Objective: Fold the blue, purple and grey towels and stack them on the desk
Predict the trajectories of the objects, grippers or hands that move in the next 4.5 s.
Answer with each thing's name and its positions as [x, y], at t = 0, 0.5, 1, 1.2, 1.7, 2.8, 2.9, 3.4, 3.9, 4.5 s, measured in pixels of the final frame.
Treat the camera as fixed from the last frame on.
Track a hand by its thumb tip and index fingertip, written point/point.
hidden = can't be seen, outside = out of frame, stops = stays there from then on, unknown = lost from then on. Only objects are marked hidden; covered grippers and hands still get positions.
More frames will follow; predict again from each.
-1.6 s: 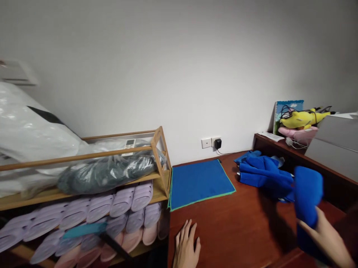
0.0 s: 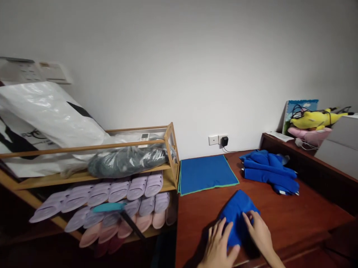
royal blue towel: [238, 220] [225, 225] [223, 241] [223, 240] [229, 236] [237, 234] [237, 233] [237, 232] [231, 231] [240, 225]
left hand: [236, 249]/[232, 222] [225, 250]/[223, 226] [197, 225]/[200, 212] [215, 234]/[223, 221] [210, 255]/[207, 231] [206, 231]/[209, 211] [212, 229]/[214, 210] [203, 225]/[201, 209] [191, 228]/[190, 213] [187, 222]/[187, 207]
right hand: [242, 216]/[242, 220] [235, 215]/[236, 219] [213, 245]/[209, 228] [223, 246]/[215, 229] [272, 228]/[259, 216] [264, 212]/[263, 201] [251, 219]/[248, 206] [273, 221]/[268, 209] [260, 220]/[256, 207] [300, 214]/[298, 205]

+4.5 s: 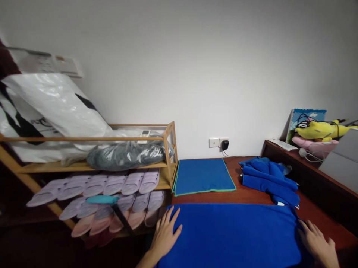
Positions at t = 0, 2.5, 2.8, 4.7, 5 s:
royal blue towel: [234, 236] [235, 232] [235, 226] [237, 230] [240, 228]
left hand: [178, 225]/[180, 209] [167, 256]/[179, 226] [186, 221]/[187, 206] [238, 197]/[236, 192] [237, 194]/[234, 190]
right hand: [301, 231]/[299, 222] [290, 237]/[283, 219] [278, 206]/[281, 200] [259, 166]/[254, 160] [256, 164]/[251, 158]

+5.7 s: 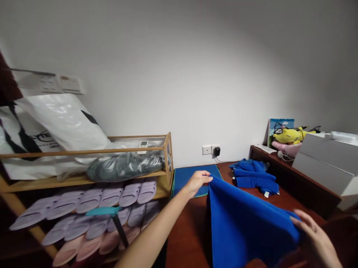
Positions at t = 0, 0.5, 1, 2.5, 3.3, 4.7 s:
stack of green-edged blue towels: [190, 179] [190, 179] [190, 179] [190, 179] [199, 182] [193, 182]
royal blue towel: [246, 227] [220, 212] [212, 199] [201, 238] [207, 222] [209, 219]
right hand: [292, 218]/[286, 207] [268, 186]/[261, 181] [253, 180]/[252, 174] [245, 185]/[246, 184] [222, 194]/[221, 189] [244, 176]/[244, 177]

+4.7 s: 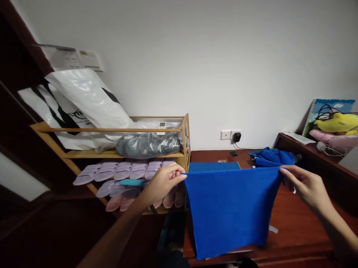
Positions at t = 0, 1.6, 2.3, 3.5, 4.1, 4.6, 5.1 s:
stack of green-edged blue towels: [215, 167] [215, 167] [215, 167] [215, 167] [215, 167] [222, 194] [219, 169]
royal blue towel: [232, 211] [216, 184] [217, 183] [215, 187] [218, 186] [218, 193] [216, 172]
right hand: [281, 171]/[278, 171] [228, 160]/[229, 157] [238, 195]/[240, 188] [239, 194]/[241, 195] [228, 199]/[230, 188] [232, 220]/[235, 204] [227, 190]/[230, 180]

